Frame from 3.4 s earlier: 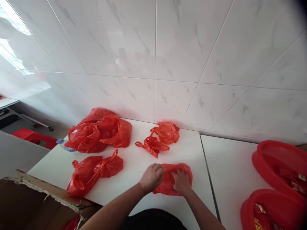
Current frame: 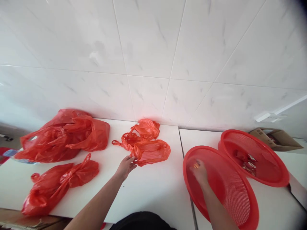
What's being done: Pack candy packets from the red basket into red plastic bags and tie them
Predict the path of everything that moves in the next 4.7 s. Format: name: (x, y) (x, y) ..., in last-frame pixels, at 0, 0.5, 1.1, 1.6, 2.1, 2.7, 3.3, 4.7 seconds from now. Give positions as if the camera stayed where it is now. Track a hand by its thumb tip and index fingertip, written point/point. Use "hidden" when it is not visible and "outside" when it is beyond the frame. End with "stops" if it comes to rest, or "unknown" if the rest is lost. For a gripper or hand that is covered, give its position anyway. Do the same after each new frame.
red plastic bag: (151, 152) (149, 153) (147, 156) (149, 153) (143, 157) (140, 145) (149, 151) (150, 158)
handful of red and gold candy packets: (196, 166) (157, 151) (146, 152) (148, 151) (141, 155) hidden hidden hidden
left hand: (135, 157)/(133, 158) (136, 158)/(133, 159) (132, 155)/(129, 158) (131, 143)/(128, 146) (134, 142)/(131, 143) (120, 137)/(120, 134) (123, 136)/(125, 136) (142, 144)/(141, 147)
right hand: (191, 165)/(195, 159) (155, 149)/(160, 143) (158, 148)/(158, 148) (167, 144)/(166, 147) (158, 149)/(158, 153) (167, 141)/(168, 143) (172, 133)/(174, 135) (150, 145)/(147, 150)

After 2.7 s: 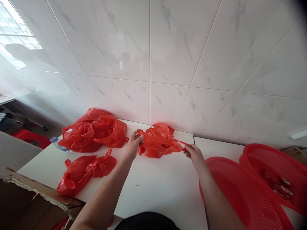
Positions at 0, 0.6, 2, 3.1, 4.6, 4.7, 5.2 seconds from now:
red plastic bag: (158, 146) (168, 153) (168, 161) (167, 164) (97, 155) stops
red plastic bag: (144, 141) (144, 141) (144, 141) (144, 141) (148, 148) (148, 146) (156, 155)
left hand: (143, 136)/(142, 134) (146, 136)/(147, 136) (161, 146)/(160, 149) (157, 165)/(157, 154) (137, 149)/(134, 148) (135, 147)/(133, 146) (149, 159)/(150, 156)
right hand: (185, 147)/(186, 148) (193, 139)/(194, 141) (170, 148)/(167, 153) (178, 157)/(178, 152) (171, 198)/(168, 195) (171, 199)/(168, 196) (159, 174)/(159, 167)

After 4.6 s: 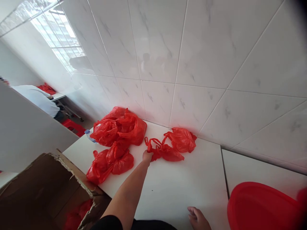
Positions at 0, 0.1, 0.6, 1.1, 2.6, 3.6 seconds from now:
red plastic bag: (168, 154) (169, 152) (179, 166) (194, 188) (194, 186) (181, 169)
left hand: (155, 151)/(152, 150) (153, 149)/(151, 148) (168, 167)/(170, 163) (184, 174)/(182, 173) (191, 213)/(196, 186) (168, 152)/(166, 153)
right hand: (190, 215)/(186, 210) (189, 216)/(186, 211) (180, 187)/(179, 178) (192, 188)/(187, 180) (201, 188)/(202, 185) (222, 183)/(223, 176)

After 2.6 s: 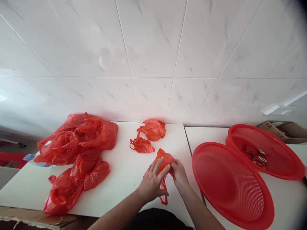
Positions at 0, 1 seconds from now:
red plastic bag: (164, 165) (140, 155)
left hand: (165, 188)/(166, 165) (131, 145)/(130, 147)
right hand: (170, 164)/(171, 162) (180, 153)/(181, 148)

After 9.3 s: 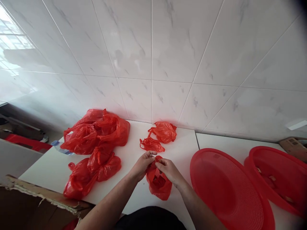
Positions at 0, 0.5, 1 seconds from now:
red plastic bag: (159, 180) (167, 165) (168, 169)
left hand: (156, 157)/(156, 154) (158, 156)/(161, 158) (168, 163)/(170, 158)
right hand: (157, 161)/(159, 167) (175, 150)/(168, 149) (168, 149)/(168, 157)

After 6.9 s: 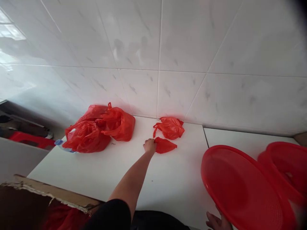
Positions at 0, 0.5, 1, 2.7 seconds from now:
red plastic bag: (164, 146) (181, 167) (186, 174) (173, 165)
left hand: (157, 144)/(157, 142) (172, 172)/(170, 179) (179, 175)/(169, 157) (155, 167)/(152, 164)

